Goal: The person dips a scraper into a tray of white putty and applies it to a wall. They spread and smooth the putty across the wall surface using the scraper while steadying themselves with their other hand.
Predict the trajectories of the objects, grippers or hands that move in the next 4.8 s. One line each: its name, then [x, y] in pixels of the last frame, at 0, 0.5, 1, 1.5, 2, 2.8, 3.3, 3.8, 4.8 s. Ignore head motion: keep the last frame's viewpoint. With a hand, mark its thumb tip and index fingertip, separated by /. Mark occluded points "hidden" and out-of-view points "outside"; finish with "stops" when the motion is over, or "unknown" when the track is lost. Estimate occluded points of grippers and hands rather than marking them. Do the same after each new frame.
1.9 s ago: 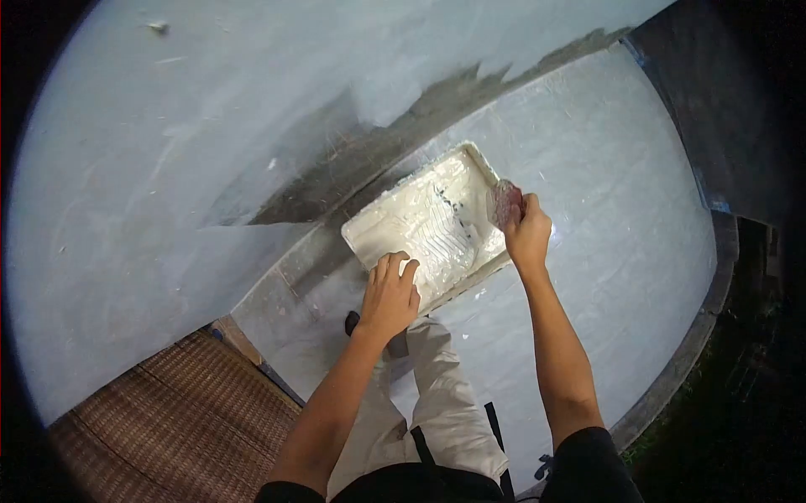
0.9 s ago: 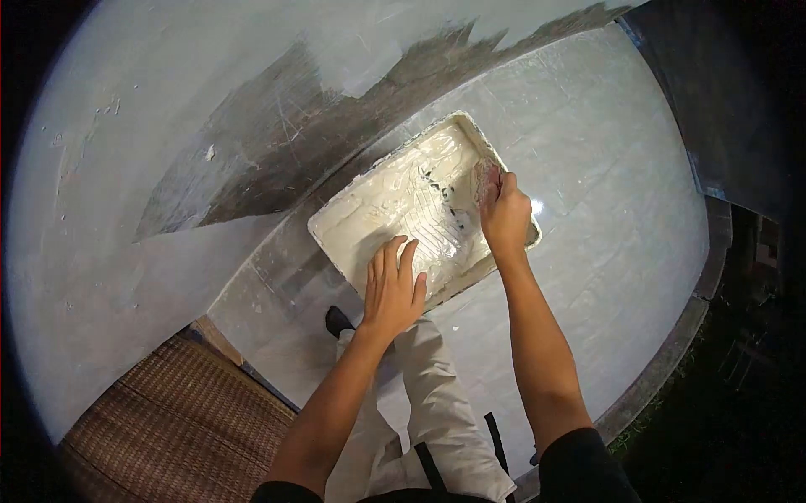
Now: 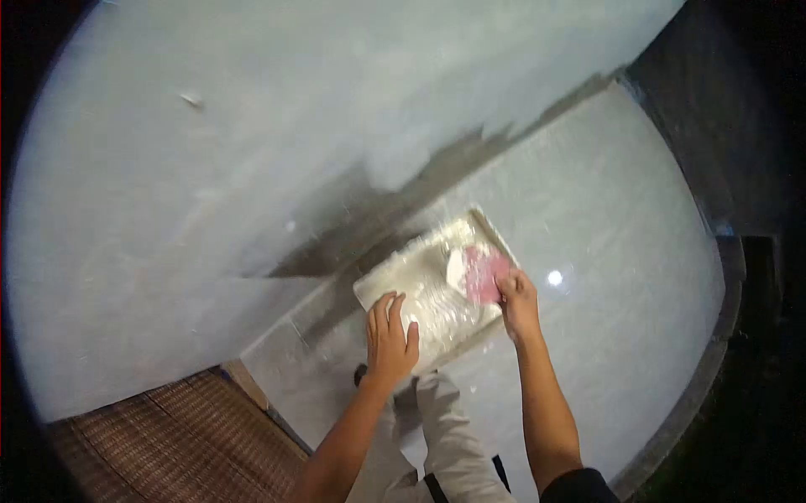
red plastic putty scraper: [480, 274] [496, 324] hidden hidden hidden hidden hidden hidden hidden
left hand: [411, 324]/[401, 295] [360, 359]/[320, 327] unknown
right hand: [498, 279]/[496, 271] [517, 341]/[522, 332] unknown

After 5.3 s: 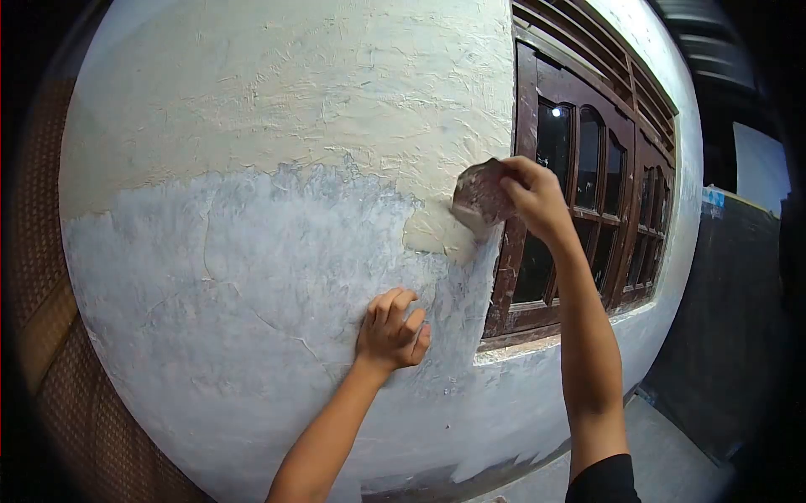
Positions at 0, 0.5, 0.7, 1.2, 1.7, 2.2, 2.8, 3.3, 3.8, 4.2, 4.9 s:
red plastic putty scraper: [485, 195] [475, 215] [487, 200] [491, 202] [494, 204] [500, 207] [494, 221] [506, 244] [489, 250] [482, 251] [500, 241]
right hand: [501, 187]/[495, 172] [497, 197]/[493, 182] [502, 188]/[498, 176] [507, 189]/[505, 178] [512, 194]/[509, 182] [520, 200]/[516, 191] [518, 218]/[516, 209] [522, 244]/[521, 235] [514, 249]/[513, 240] [506, 250]/[506, 242] [519, 238]/[520, 227]

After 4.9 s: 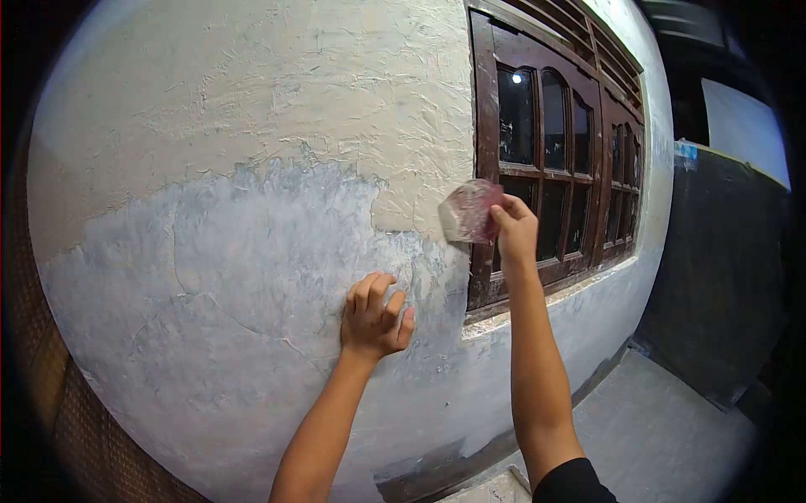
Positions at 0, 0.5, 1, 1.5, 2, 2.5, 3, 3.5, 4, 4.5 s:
red plastic putty scraper: [472, 211] [494, 205] [490, 204] [478, 208] [492, 204] [480, 197] [496, 199] [477, 196] [489, 200] [494, 200]
right hand: [491, 206]/[491, 195] [509, 201]/[507, 190] [504, 201]/[502, 190] [500, 200]/[499, 192] [508, 199]/[507, 189] [502, 188]/[498, 177] [509, 196]/[506, 186] [497, 190]/[494, 179] [508, 193]/[505, 184] [510, 198]/[507, 189]

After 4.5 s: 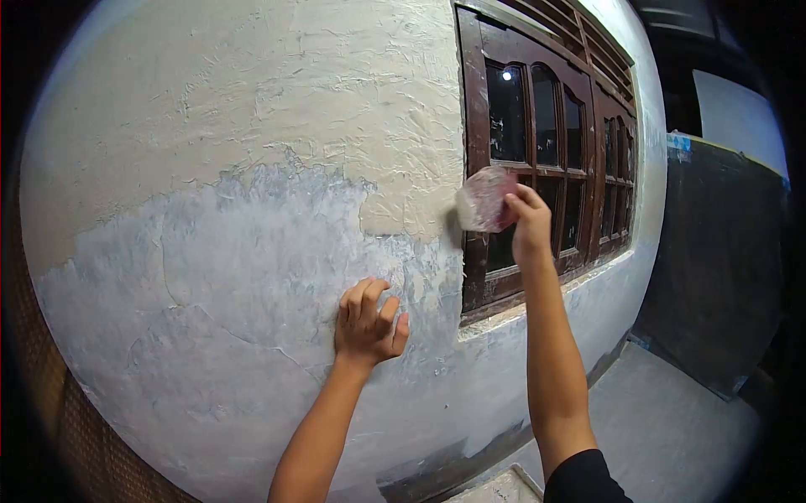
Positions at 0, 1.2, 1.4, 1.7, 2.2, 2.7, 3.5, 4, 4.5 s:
red plastic putty scraper: [486, 199] [493, 188] [489, 193] [492, 190] [487, 239] [454, 250] [454, 273] [492, 233] [480, 189]
right hand: [502, 197]/[499, 187] [508, 184]/[505, 175] [506, 187]/[502, 179] [508, 188]/[505, 179] [493, 264]/[502, 264] [451, 283]/[457, 282] [456, 305]/[453, 300] [520, 230]/[516, 214] [497, 181]/[492, 167]

